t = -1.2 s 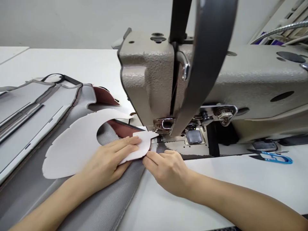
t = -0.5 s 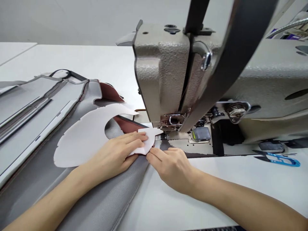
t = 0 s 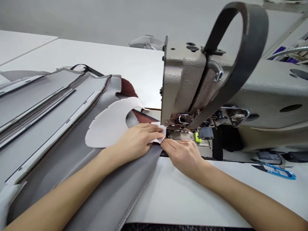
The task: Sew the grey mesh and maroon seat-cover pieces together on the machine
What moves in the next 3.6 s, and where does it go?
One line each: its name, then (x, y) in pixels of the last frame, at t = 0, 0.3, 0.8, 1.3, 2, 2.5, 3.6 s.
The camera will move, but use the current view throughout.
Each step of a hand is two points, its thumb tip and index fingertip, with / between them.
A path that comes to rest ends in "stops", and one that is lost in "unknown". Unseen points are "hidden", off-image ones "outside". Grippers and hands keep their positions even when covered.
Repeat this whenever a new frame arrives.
grey mesh and maroon seat cover: (70, 141) (69, 148) (71, 145) (77, 148) (82, 145) (87, 141) (95, 124)
curved white-backed maroon fabric piece: (115, 122) (119, 125) (120, 123) (123, 124) (117, 130) (122, 126) (127, 116)
left hand: (150, 138)/(164, 137) (155, 140)/(169, 138) (158, 139)/(169, 137) (167, 133)/(171, 134) (162, 143)/(167, 143) (166, 132)/(167, 138) (168, 134)/(168, 137)
right hand: (172, 144)/(164, 147) (174, 146)/(170, 150) (175, 145)/(172, 151) (173, 150)/(168, 149) (179, 148)/(172, 150) (174, 144)/(171, 146) (175, 146)/(170, 147)

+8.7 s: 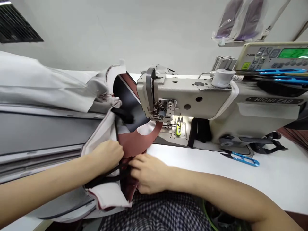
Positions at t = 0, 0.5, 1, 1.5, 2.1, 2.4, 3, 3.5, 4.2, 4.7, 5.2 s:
grey mesh and maroon seat cover: (70, 132) (82, 131) (85, 130) (93, 128) (102, 126) (105, 127) (103, 131) (108, 126) (111, 123) (112, 121) (113, 121)
curved white-backed maroon fabric piece: (137, 141) (157, 134) (137, 116) (133, 120) (135, 125) (135, 125) (134, 131) (135, 130) (136, 129) (139, 127) (142, 126)
left hand: (112, 155)/(112, 161) (138, 146)/(149, 144) (130, 134)/(137, 126) (130, 129)/(137, 120) (133, 131)/(142, 129) (143, 133)/(145, 136) (145, 136)/(154, 133) unknown
right hand: (136, 190)/(133, 178) (137, 186)/(136, 169) (145, 151)/(140, 143) (141, 151)/(141, 144) (148, 161)/(145, 153) (146, 160)/(144, 153) (146, 159)/(145, 152) (147, 158)/(146, 152) (152, 148)/(149, 146) (155, 142)/(154, 142) (156, 141)/(155, 141)

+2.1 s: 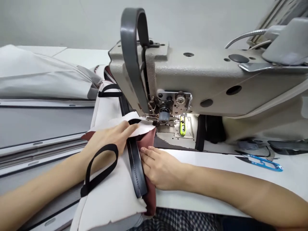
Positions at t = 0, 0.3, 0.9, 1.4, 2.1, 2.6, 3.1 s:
grey mesh and maroon seat cover: (67, 135) (73, 136) (70, 142) (81, 132) (84, 127) (84, 124) (86, 125)
curved white-backed maroon fabric piece: (124, 124) (125, 124) (124, 133) (125, 131) (126, 130) (131, 127) (134, 126)
left hand: (122, 134)/(134, 130) (137, 137)/(140, 139) (139, 142)/(151, 134) unknown
right hand: (146, 174)/(141, 162) (143, 172)/(139, 162) (143, 171)/(140, 160) (144, 171)/(142, 160) (149, 155)/(146, 151) (153, 146)/(151, 146) (154, 145)/(153, 144)

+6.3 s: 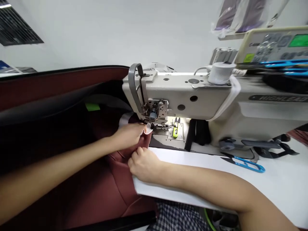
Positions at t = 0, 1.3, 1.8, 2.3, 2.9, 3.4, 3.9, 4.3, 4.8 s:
grey mesh and maroon seat cover: (75, 151) (94, 139) (95, 138) (96, 139) (100, 134) (102, 134) (103, 132) (99, 134) (101, 134)
left hand: (138, 133)/(144, 133) (148, 136)/(149, 141) (149, 133)/(148, 139) (145, 133)/(151, 134) (145, 136)/(149, 135) (148, 130)/(148, 133) (141, 124)/(146, 127) (145, 133)/(146, 134) (148, 132)/(147, 136)
right hand: (134, 165)/(135, 164) (140, 157)/(136, 149) (142, 155)/(138, 146) (147, 152)/(141, 145) (146, 153)/(142, 147) (150, 145)/(146, 140) (150, 146)/(147, 144) (150, 146)/(147, 144) (152, 147)/(149, 147)

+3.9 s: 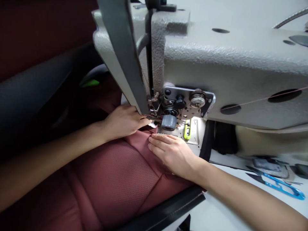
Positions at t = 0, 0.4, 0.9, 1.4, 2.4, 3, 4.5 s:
grey mesh and maroon seat cover: (79, 132) (74, 132) (75, 135) (79, 136) (76, 131) (83, 121) (84, 124)
curved white-backed maroon fabric piece: (132, 109) (128, 111) (128, 115) (116, 113) (121, 118) (125, 117) (126, 130)
left hand: (141, 118)/(148, 122) (147, 131)/(148, 131) (152, 129)/(150, 134) (147, 131)/(152, 131) (148, 133)/(155, 131) (145, 134)/(152, 133) (149, 136)/(150, 138)
right hand: (154, 151)/(149, 145) (154, 151)/(149, 146) (156, 153)/(151, 151) (158, 146)/(152, 144) (161, 150)/(154, 151) (128, 204)/(117, 190) (113, 169)/(109, 162)

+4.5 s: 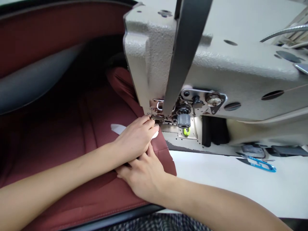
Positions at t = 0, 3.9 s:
grey mesh and maroon seat cover: (82, 128) (87, 96)
left hand: (151, 135)/(152, 138) (143, 139)/(155, 139)
right hand: (119, 172)/(112, 166) (101, 208)/(97, 193)

